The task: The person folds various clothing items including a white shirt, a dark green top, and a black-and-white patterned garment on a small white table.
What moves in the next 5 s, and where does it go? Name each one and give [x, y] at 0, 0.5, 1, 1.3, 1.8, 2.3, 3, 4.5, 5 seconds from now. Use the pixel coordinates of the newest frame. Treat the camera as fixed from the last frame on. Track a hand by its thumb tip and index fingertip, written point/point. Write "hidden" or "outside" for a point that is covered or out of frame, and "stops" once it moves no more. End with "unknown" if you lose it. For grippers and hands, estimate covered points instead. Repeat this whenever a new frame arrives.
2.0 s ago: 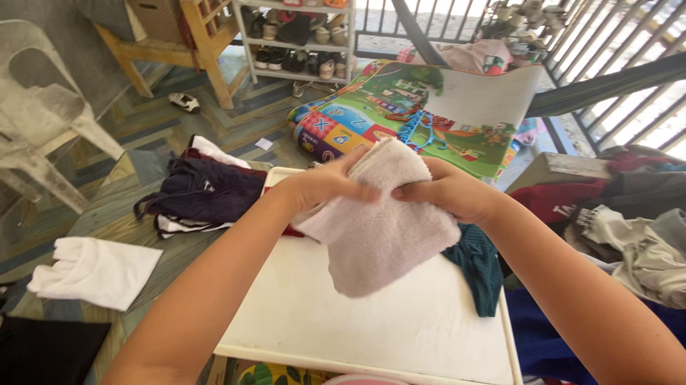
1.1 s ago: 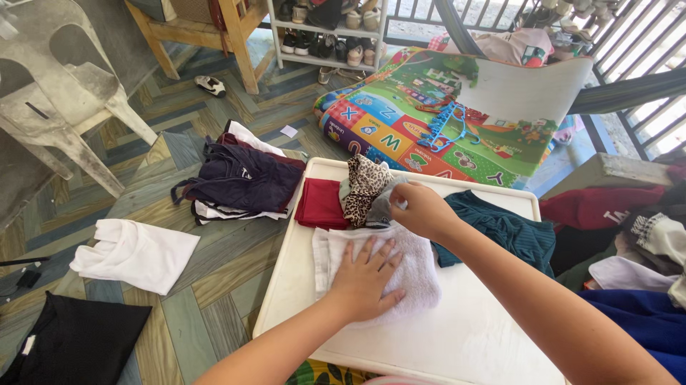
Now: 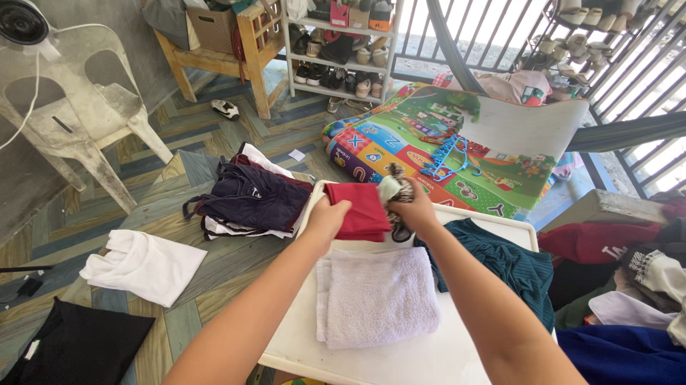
white folded towel: [378, 296] [378, 296] [378, 296] [372, 334] [345, 252] [369, 245] stops
red folded cloth: [359, 211] [376, 299] [348, 266] [348, 266] hidden hidden hidden hidden hidden
bundle of leopard-print cloth and socks: [397, 199] [385, 254] [381, 313] [380, 303] [362, 219] [386, 222] stops
dark green ribbed top: [504, 265] [504, 265] [504, 265] [504, 265] [504, 265] [504, 265] [496, 221] [516, 195] [492, 176]
left hand: [345, 205]/[342, 204] [351, 272]/[366, 281] [368, 291]/[355, 277] [359, 284]/[314, 269] [336, 207]/[300, 192] [343, 210]/[327, 174] [496, 196]/[497, 169] [457, 137]/[464, 119] [487, 129]/[496, 97]
right hand: [388, 208]/[400, 178] [413, 269]/[373, 240] [397, 319]/[371, 293] [412, 307]/[425, 293] [382, 221]/[383, 206] [498, 219]/[495, 208] [525, 181]/[518, 164] [594, 158]/[580, 164] [513, 162]/[498, 150]

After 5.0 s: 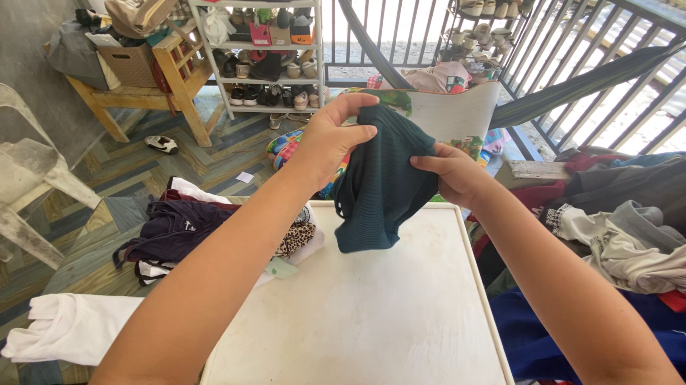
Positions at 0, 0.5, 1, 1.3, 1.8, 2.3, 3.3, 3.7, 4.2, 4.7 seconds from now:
dark green ribbed top: [384, 176] [451, 191] [434, 206] [425, 233] [410, 248] [399, 244] [400, 249] [398, 249] [404, 259] [402, 257]
left hand: [373, 133]/[376, 102] [386, 243]/[374, 205] [320, 196]/[315, 167] [304, 228]/[309, 216] [374, 267]/[374, 248] [347, 284]/[351, 280] [321, 267]/[318, 257] [322, 272]/[318, 255] [346, 284]/[344, 269] [401, 258]/[395, 257]
right hand: [415, 158]/[405, 148] [510, 80]/[507, 75] [557, 126]/[557, 110] [550, 154]/[542, 144] [476, 243]/[467, 228] [479, 265]/[473, 257] [474, 254]/[475, 253] [473, 262]/[476, 249] [474, 265]/[475, 249] [472, 248]/[474, 244]

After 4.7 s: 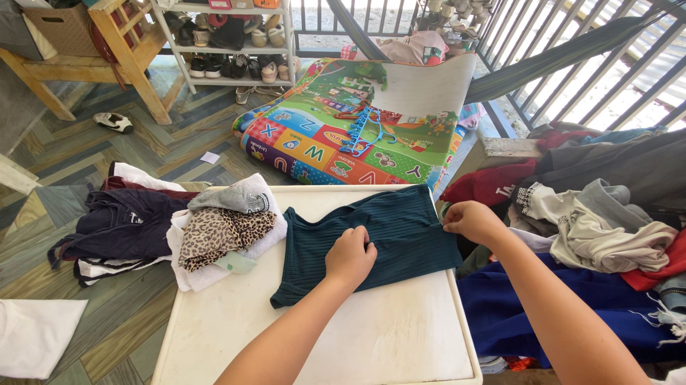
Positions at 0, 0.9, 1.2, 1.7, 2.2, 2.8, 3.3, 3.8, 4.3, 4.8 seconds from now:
left hand: [371, 246]/[365, 245] [370, 243]/[365, 239] [359, 210]/[353, 212] [360, 203]/[345, 209] [358, 205]/[349, 208] [361, 195]/[354, 188] [360, 199]/[354, 189] [356, 200]/[353, 187] [360, 189]/[357, 182] [361, 255]/[371, 241]
right hand: [446, 231]/[448, 227] [438, 232]/[437, 226] [420, 178]/[433, 176] [424, 187]/[429, 180] [424, 185]/[426, 180] [427, 184]/[426, 180] [421, 189]/[428, 181] [420, 187]/[428, 188] [435, 181]/[439, 172] [458, 246]/[459, 243]

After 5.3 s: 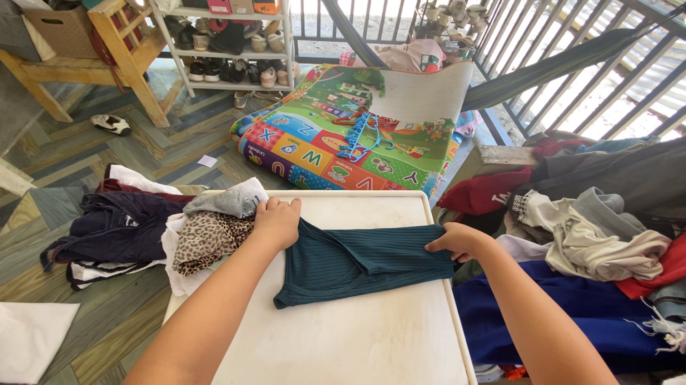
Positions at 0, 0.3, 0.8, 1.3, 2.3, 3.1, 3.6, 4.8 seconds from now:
dark green ribbed top: [362, 260] [368, 259] [379, 255] [361, 257] [327, 218] [330, 271] [326, 265] [98, 304]
left hand: [288, 227]/[296, 201] [290, 235]/[298, 232] [313, 257]/[320, 251] [319, 211]/[342, 221] [309, 198]/[346, 224] [324, 240]/[333, 236] [318, 231]/[333, 235] [24, 326]/[54, 302]
right hand: [428, 249]/[442, 237] [434, 241]/[437, 237] [444, 224]/[446, 221] [388, 212]/[387, 198] [344, 240]/[343, 225] [370, 235]/[363, 205] [390, 221]/[385, 221] [81, 267]/[74, 262]

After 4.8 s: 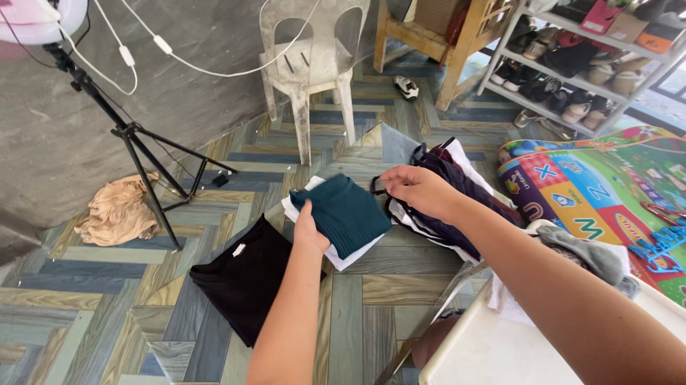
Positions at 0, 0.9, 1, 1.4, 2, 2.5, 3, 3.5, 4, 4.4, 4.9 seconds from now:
dark green ribbed top: [345, 213] [291, 173] [291, 170] [284, 166] [304, 174] [439, 221] stops
light grey garment with patterned trim: outside outside outside outside outside outside outside [555, 199] outside outside [626, 340]
left hand: [306, 200]/[324, 194] [279, 175]/[269, 169] [283, 169]/[272, 162] [269, 171]/[262, 160] [290, 171]/[259, 163] [429, 155]/[445, 131] [623, 196]/outside [574, 212]/[574, 187] outside outside [630, 267]/[596, 246]
right hand: [391, 191]/[382, 183] [318, 190]/[317, 184] [315, 185]/[315, 179] [314, 180]/[313, 170] [340, 198]/[335, 191] [402, 186]/[394, 177] [679, 172]/[665, 137] [584, 219]/[601, 204] outside unknown

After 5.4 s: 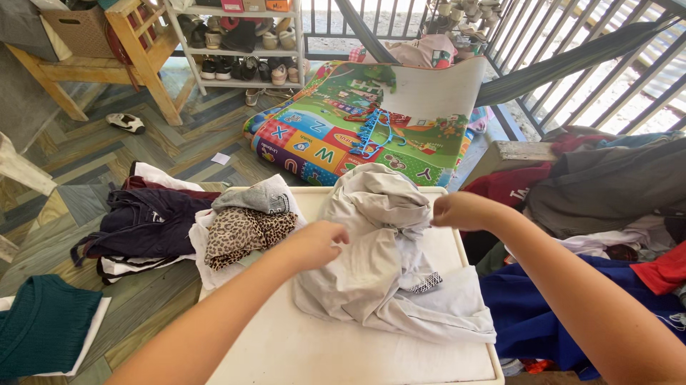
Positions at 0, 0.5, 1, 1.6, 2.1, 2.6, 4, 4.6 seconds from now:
light grey garment with patterned trim: [381, 257] [381, 244] [358, 193] [351, 208] [386, 238] [377, 238] [366, 228] [383, 234]
left hand: [339, 253]/[345, 241] [371, 287]/[385, 278] [260, 127]/[260, 124] [334, 143]/[336, 137] [360, 231]/[346, 203] [339, 212]/[338, 210] [413, 254]/[411, 272] [366, 133]/[366, 125]
right hand: [432, 224]/[438, 219] [419, 261]/[426, 252] [505, 163]/[500, 159] [373, 221]/[377, 168] [400, 193]/[405, 178] [372, 198]/[367, 197] [411, 191]/[402, 190] [419, 155]/[415, 152]

